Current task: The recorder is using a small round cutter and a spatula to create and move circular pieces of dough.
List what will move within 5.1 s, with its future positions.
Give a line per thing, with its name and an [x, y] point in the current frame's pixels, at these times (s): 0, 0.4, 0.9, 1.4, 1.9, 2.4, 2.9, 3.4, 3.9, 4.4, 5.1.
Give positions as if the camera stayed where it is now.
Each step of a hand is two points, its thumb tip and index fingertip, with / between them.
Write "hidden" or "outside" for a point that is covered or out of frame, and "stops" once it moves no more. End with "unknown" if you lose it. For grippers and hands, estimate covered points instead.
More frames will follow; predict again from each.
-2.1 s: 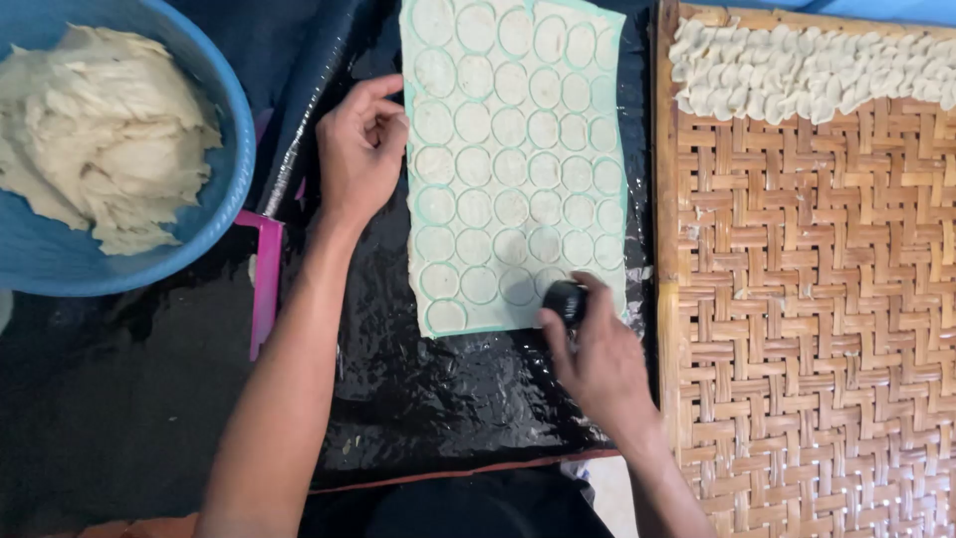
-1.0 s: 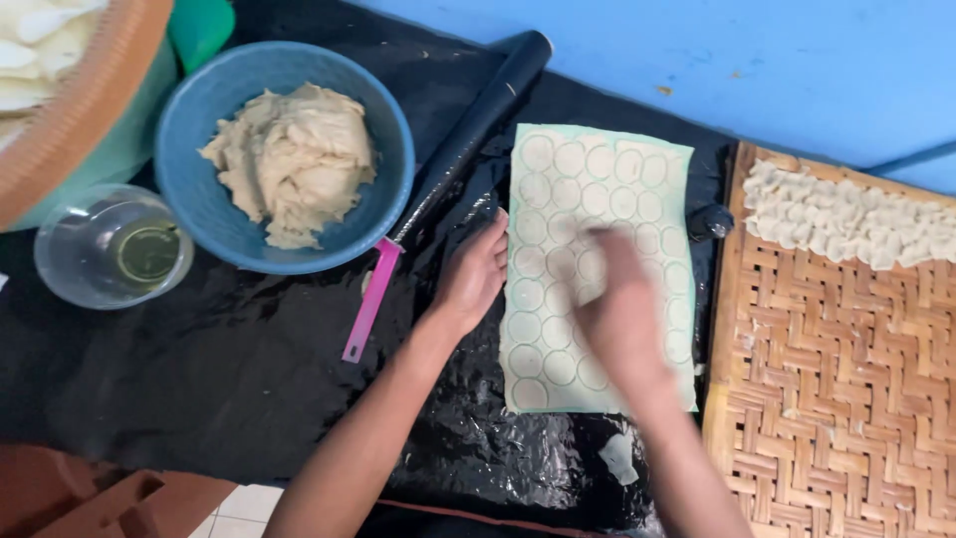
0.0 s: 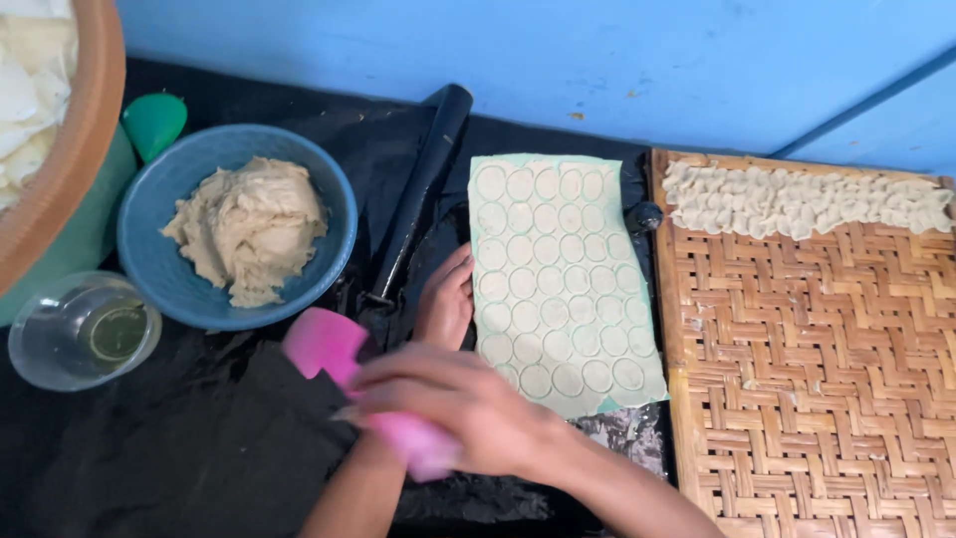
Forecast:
pink spatula: [363, 386] [635, 316] [708, 326] [687, 339] [606, 275] [579, 283] [584, 283] [586, 282] [582, 280] [568, 281] [627, 301]
green mat with dough sheet: [559, 284] [549, 298] [561, 299] [581, 302] stops
round dough piece: [491, 254] [485, 261] [504, 243] [534, 236] [538, 238] [534, 238] [533, 239] [535, 239] [534, 240] [533, 243] [600, 257]
round dough piece: [490, 220] [484, 227] [514, 210] [550, 206] stops
round dough piece: [490, 182] [486, 190] [523, 174] [564, 173] stops
round dough piece: [518, 218] [531, 217] [547, 217] [576, 218] [576, 217] [576, 216] hidden hidden hidden [576, 219] [574, 219]
round dough piece: [520, 184] [517, 190] [555, 181] [590, 187] stops
round dough piece: [547, 184] [546, 188] [590, 187] [617, 199] stops
round dough piece: [571, 184] [575, 187] [622, 196] [644, 210] stops
left hand: [467, 260]/[485, 241] [467, 258]/[487, 235] [482, 233]/[497, 219] [507, 209]/[538, 213] [504, 215]/[541, 216] [505, 215]/[539, 213] [505, 219]/[538, 215] [506, 221]/[538, 215] [510, 223]/[539, 214] [504, 216]/[538, 214] [497, 214]/[538, 221]
right hand: [387, 437]/[361, 410] [723, 348]/[706, 335] [779, 403]/[759, 372] [730, 409]/[711, 380] [613, 322]/[612, 308] [601, 324]/[607, 292] [608, 321]/[609, 321] [605, 318]/[609, 321] [602, 312]/[604, 319] [594, 312]/[590, 323] [654, 340]/[634, 358]

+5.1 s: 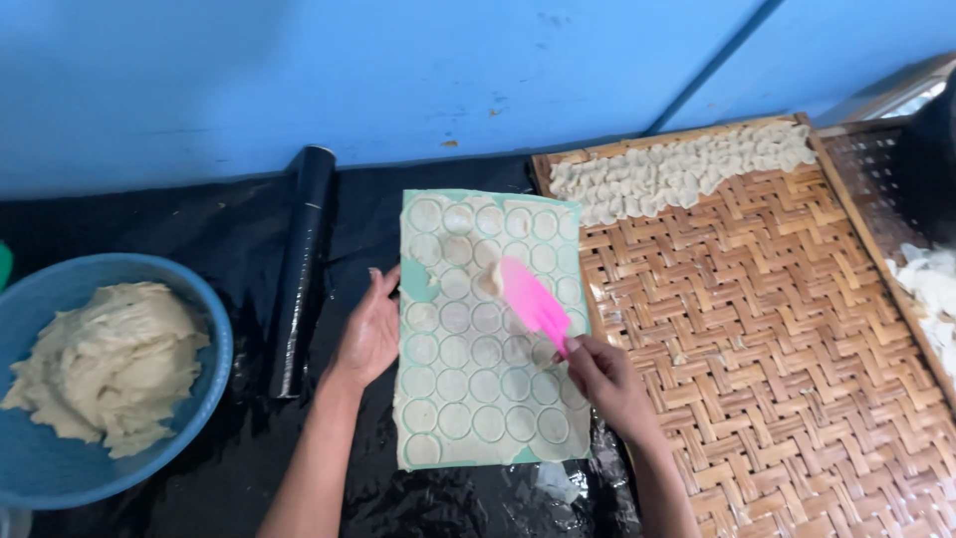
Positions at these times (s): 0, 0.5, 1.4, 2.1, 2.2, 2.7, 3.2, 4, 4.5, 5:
pink spatula: [541, 308] [632, 263] [618, 254] [482, 293] [480, 290] [471, 290] [459, 294] [590, 264] [623, 257] [641, 256]
green mat with dough sheet: [491, 329] [480, 338] [479, 344] [481, 343] [483, 342] [482, 341] [480, 339] [483, 348] stops
round dough piece: [494, 278] [595, 226] [573, 227] stops
round dough piece: [424, 248] [405, 263] [404, 269] [407, 268] [407, 268] [408, 268] [403, 270] [556, 230] [591, 223] [586, 228]
round dough piece: [424, 215] [405, 228] stops
round dough piece: [457, 250] [441, 260] [439, 267] hidden hidden hidden hidden [439, 266] stops
round dough piece: [457, 218] [438, 227] stops
round dough piece: [488, 220] [470, 226] stops
round dough piece: [517, 223] [499, 226] stops
left hand: [372, 270]/[423, 260] [362, 282]/[407, 279] stops
right hand: [570, 345]/[559, 367] [648, 295]/[644, 304] [628, 284]/[640, 288] [503, 334]/[513, 322] [503, 330]/[513, 321] [492, 325]/[505, 316] [487, 331]/[493, 327] [607, 308]/[603, 312] [637, 291]/[640, 293] [652, 292]/[662, 293]

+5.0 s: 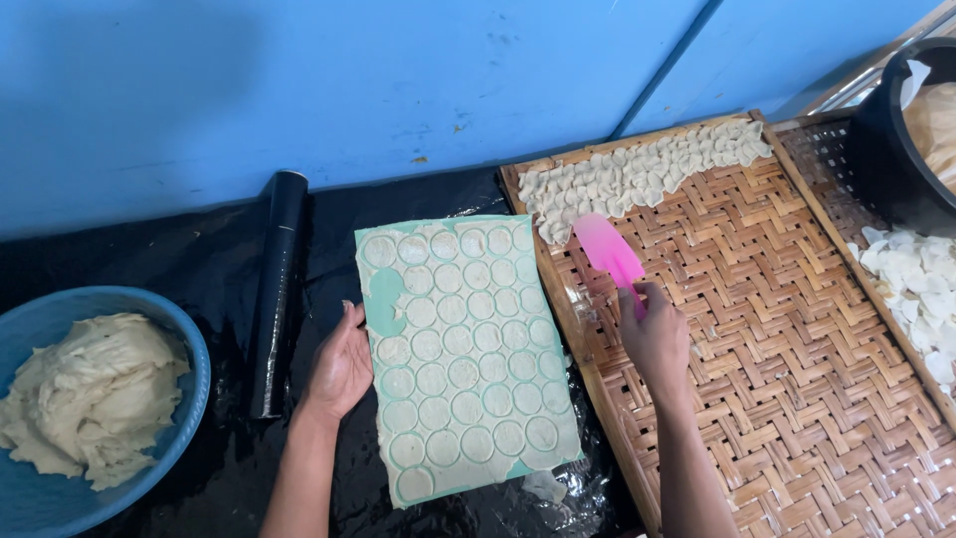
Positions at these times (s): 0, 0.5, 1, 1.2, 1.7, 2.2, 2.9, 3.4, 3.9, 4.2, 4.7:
pink spatula: [614, 257] [544, 248] [374, 279] [379, 280] [372, 275] [379, 273] [447, 269] [439, 275] [436, 276] [437, 276] [496, 261]
round dough piece: [379, 250] [379, 250] [385, 246] [383, 246] [385, 245] [384, 247] [383, 250] [381, 253] [380, 256] [389, 255] [451, 235]
right hand: [626, 291]/[636, 292] [556, 299]/[548, 298] [406, 322]/[402, 306] [418, 324]/[418, 298] [407, 323]/[401, 308] [417, 314]/[418, 294] [476, 313]/[479, 294] [468, 315]/[470, 296] [465, 310]/[468, 296] [467, 310]/[472, 304] [524, 301]/[515, 308]

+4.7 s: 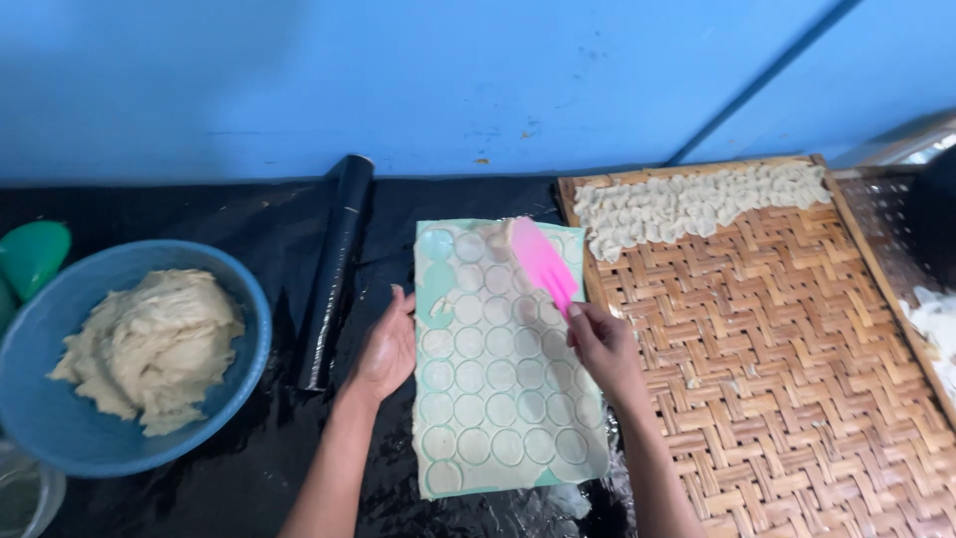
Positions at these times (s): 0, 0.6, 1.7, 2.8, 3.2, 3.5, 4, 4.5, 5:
pink spatula: [548, 267] [658, 281] [540, 291] [517, 301] [521, 305] [529, 311] [656, 286] [675, 282] [677, 278]
round dough piece: [506, 236] [629, 244] [632, 248] [632, 248] [632, 248] [632, 248] hidden hidden hidden
round dough piece: [469, 278] [467, 275] [473, 272] [473, 274] [479, 273] [487, 278] [635, 246] [644, 246] [644, 246]
right hand: [572, 310]/[560, 316] [666, 318]/[664, 319] [561, 335]/[568, 319] [541, 338]/[546, 330] [550, 348]/[542, 349] [557, 354]/[549, 355] [658, 330]/[668, 321] [679, 313]/[686, 313] [682, 320]/[694, 312]

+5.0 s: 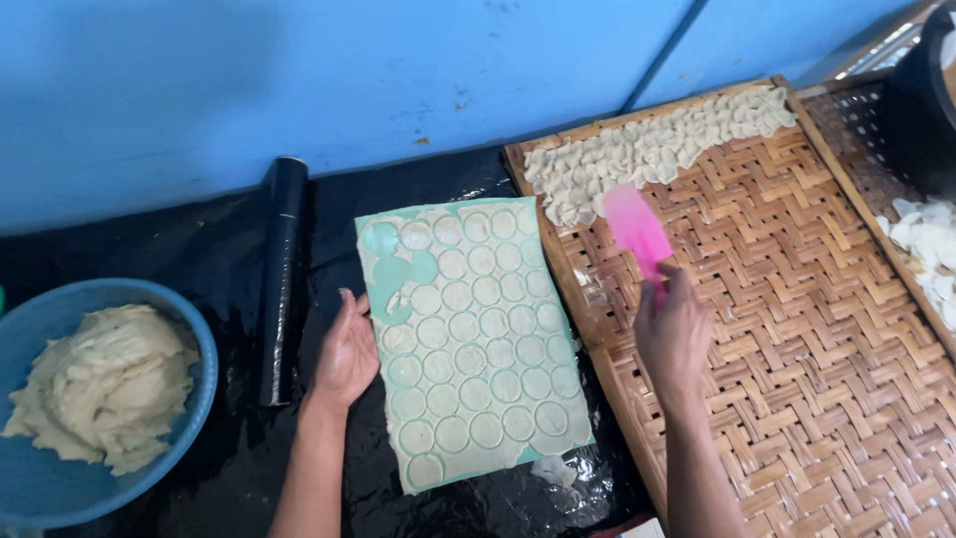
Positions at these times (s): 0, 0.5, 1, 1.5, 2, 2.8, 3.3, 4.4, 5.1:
pink spatula: [642, 236] [481, 262] [477, 262] [472, 266] [477, 263] [650, 239] [664, 240] [654, 365] [648, 384]
green mat with dough sheet: [472, 339] [472, 345] [472, 348] [472, 349] [475, 348] [472, 346] [459, 345] [525, 376] [528, 380]
round dough piece: [415, 235] [418, 236] [418, 239] [418, 240] [427, 235] [623, 202] [625, 210] hidden hidden
round dough piece: [447, 230] hidden hidden hidden hidden [449, 236] [439, 235] [543, 265] [551, 270]
round dough piece: [476, 227] [476, 229] [477, 231] [477, 233] [477, 229] [479, 232] [470, 232] [576, 273] [581, 280]
left hand: [344, 291]/[395, 281] [345, 294]/[398, 285] [347, 297]/[398, 287] [348, 297]/[397, 287] [347, 297]/[399, 287] [346, 295]/[396, 285] [353, 300]/[378, 290] [446, 298]/[466, 300] [456, 297]/[475, 295]
right hand: [653, 279]/[664, 269] [509, 306]/[513, 288] [506, 305]/[510, 288] [496, 308]/[505, 292] [508, 314]/[508, 306] [660, 274]/[665, 273] [672, 279]/[687, 270] [663, 419]/[675, 410] [661, 438]/[671, 425]

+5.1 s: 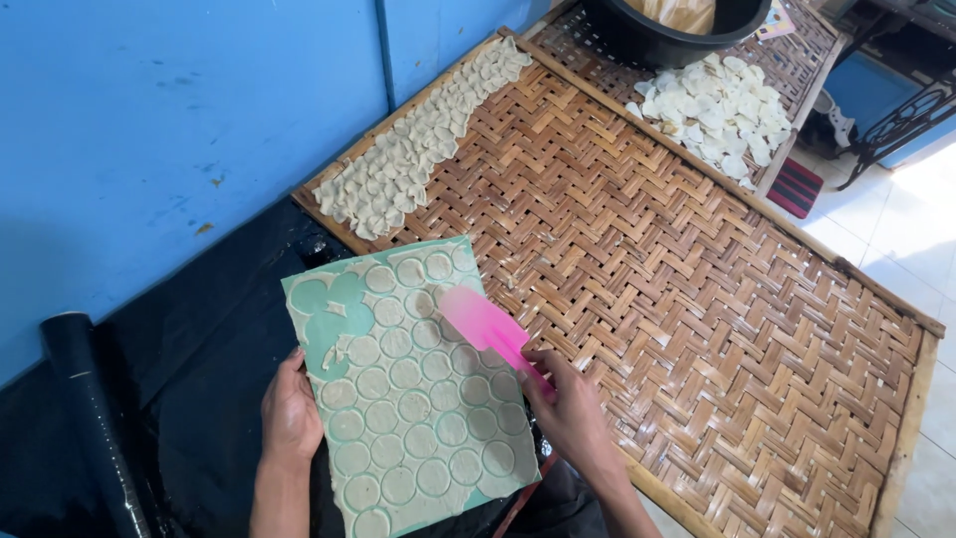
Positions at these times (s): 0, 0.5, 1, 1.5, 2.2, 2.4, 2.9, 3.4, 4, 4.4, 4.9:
pink spatula: [494, 333] [480, 324] [434, 304] [422, 298] [430, 269] [468, 218] [469, 204] [465, 223] [425, 289] stops
green mat with dough sheet: [409, 386] [415, 389] [404, 395] [404, 395] [402, 399] [399, 404] [402, 405] [390, 400] stops
round dough piece: [379, 278] [381, 281] [357, 291] [356, 290] [367, 259] [416, 197] stops
round dough piece: [409, 272] [411, 274] hidden hidden [386, 280] [384, 284] [387, 287] [371, 282] [364, 285] [365, 286] [366, 278]
left hand: [297, 353]/[318, 340] [302, 359]/[318, 349] [280, 374]/[294, 371] [280, 377]/[292, 375] [275, 378]/[290, 372] [275, 381]/[288, 374] [277, 386]/[289, 376] [264, 382]/[278, 383] [255, 389]/[266, 391] stops
right hand: [523, 373]/[530, 355] [510, 363]/[516, 345] [468, 341]/[472, 322] [453, 333]/[459, 318] [467, 306]/[467, 301] [493, 252]/[497, 246] [487, 227]/[497, 222] [489, 254]/[499, 242] [458, 322]/[465, 306] [458, 317]/[460, 303] [464, 317]/[462, 312]

